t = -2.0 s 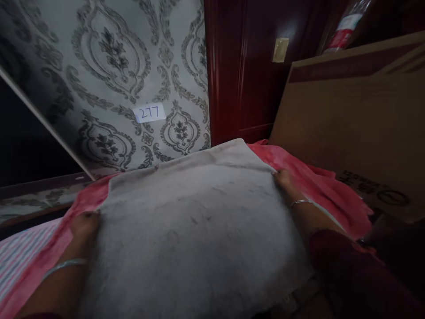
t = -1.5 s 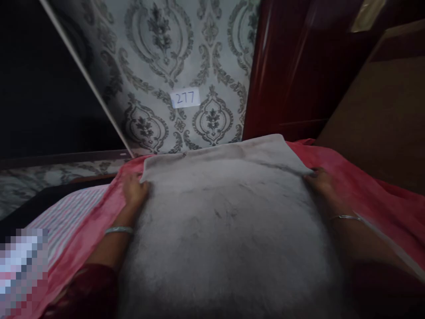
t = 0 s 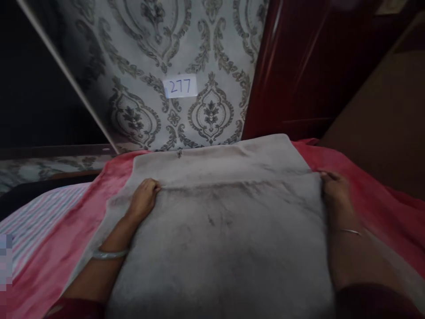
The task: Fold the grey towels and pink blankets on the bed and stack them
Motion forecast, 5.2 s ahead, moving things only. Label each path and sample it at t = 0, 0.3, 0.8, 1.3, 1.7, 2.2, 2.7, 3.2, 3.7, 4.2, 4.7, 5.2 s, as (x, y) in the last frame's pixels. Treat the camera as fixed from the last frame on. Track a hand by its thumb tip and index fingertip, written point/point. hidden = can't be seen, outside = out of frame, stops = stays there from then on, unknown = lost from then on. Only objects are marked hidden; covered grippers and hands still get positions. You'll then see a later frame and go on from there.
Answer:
grey towel: (222, 217) (219, 214) (216, 214) (217, 214) (217, 216) (212, 218) (217, 224) (212, 228) (207, 216) (206, 222) (210, 258) outside
left hand: (157, 188)/(158, 191) (158, 186)/(159, 190) (160, 186)/(155, 192) (161, 185)/(155, 193) (162, 185)/(157, 194) (161, 190)/(158, 197) (139, 203)/(144, 201) (124, 192)/(126, 194) unknown
right hand: (319, 173)/(312, 172) (283, 170)/(281, 169) (256, 187)/(255, 183) (257, 187)/(254, 181) (260, 186)/(256, 187) (262, 186)/(262, 190) (264, 190)/(262, 190) (275, 184)/(270, 182) (287, 188)/(279, 183) (291, 185)/(282, 184) (353, 219)/(331, 209) unknown

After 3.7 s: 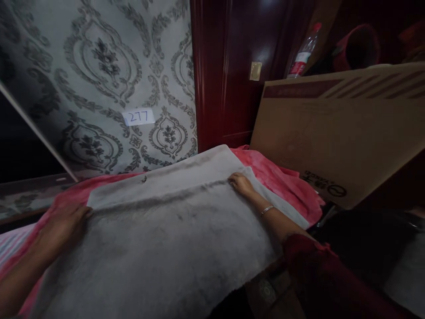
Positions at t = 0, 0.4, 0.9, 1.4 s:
grey towel: (179, 222) (178, 223) (181, 241) (161, 275)
right hand: (232, 183)/(227, 180) (234, 180)/(230, 181) (261, 190)/(253, 188) (310, 142)/(302, 144)

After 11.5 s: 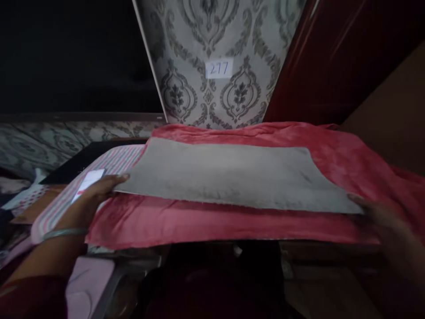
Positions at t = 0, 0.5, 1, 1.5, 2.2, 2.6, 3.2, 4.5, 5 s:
grey towel: (229, 174) (235, 177) (225, 179) (224, 185) (230, 179) (228, 178) (224, 177) (223, 176) (229, 177)

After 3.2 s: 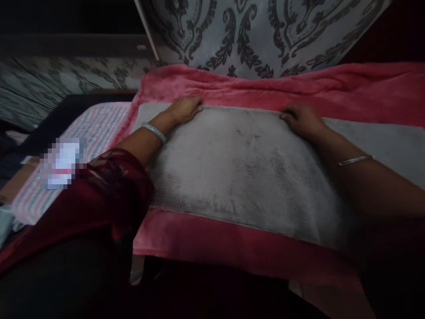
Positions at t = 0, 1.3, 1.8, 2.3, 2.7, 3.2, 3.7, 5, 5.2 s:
grey towel: (244, 161) (242, 161) (253, 166) (211, 153) (212, 151) (210, 149) (219, 149) (228, 151) (231, 149)
left hand: (201, 111)/(201, 107) (139, 112)/(140, 114) unknown
right hand: (280, 117)/(277, 116) (300, 122)/(297, 121) (299, 119)/(294, 117) outside (413, 131)/(409, 124) (411, 114)/(408, 118) (419, 142)/(418, 151) outside (424, 167)/(417, 171)

